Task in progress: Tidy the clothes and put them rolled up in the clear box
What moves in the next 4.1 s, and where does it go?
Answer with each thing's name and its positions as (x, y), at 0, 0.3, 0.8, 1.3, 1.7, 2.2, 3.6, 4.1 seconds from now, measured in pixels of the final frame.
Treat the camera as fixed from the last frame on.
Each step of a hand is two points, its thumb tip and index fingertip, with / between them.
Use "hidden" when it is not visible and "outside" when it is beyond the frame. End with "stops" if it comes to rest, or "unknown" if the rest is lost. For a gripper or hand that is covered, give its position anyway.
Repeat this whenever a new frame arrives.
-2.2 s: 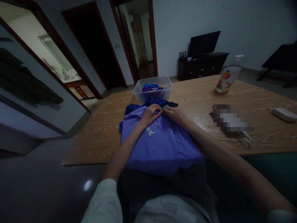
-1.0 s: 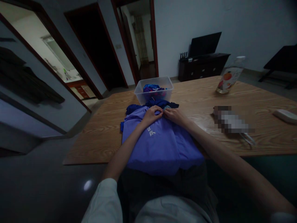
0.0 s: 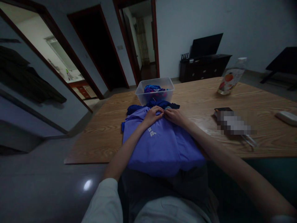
left hand: (163, 113)/(164, 113) (164, 113)/(164, 113) (165, 114)/(166, 113) (167, 115)/(166, 113) stops

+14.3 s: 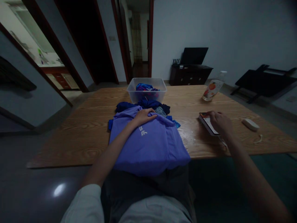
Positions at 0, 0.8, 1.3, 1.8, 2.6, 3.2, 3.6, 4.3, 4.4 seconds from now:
purple T-shirt with white lettering: (148, 142) (151, 143) (154, 141) stops
left hand: (157, 116)/(155, 114) (155, 112)/(155, 110) stops
right hand: (212, 113)/(208, 114) (156, 112)/(155, 114) (157, 113)/(156, 111) (156, 113)/(156, 113) (156, 112)/(155, 112) (156, 114)/(155, 111) (156, 111)/(155, 111) (155, 114)/(155, 112) (155, 114)/(155, 111)

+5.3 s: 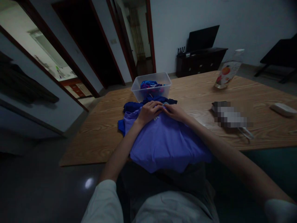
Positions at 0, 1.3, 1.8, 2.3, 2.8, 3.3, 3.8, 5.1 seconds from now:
left hand: (162, 111)/(162, 108) (163, 111)/(161, 109) (163, 111)/(162, 109) (162, 111)/(163, 109) (160, 111)/(164, 109) (161, 110)/(164, 110) (161, 111)/(165, 111) (162, 115)/(167, 112)

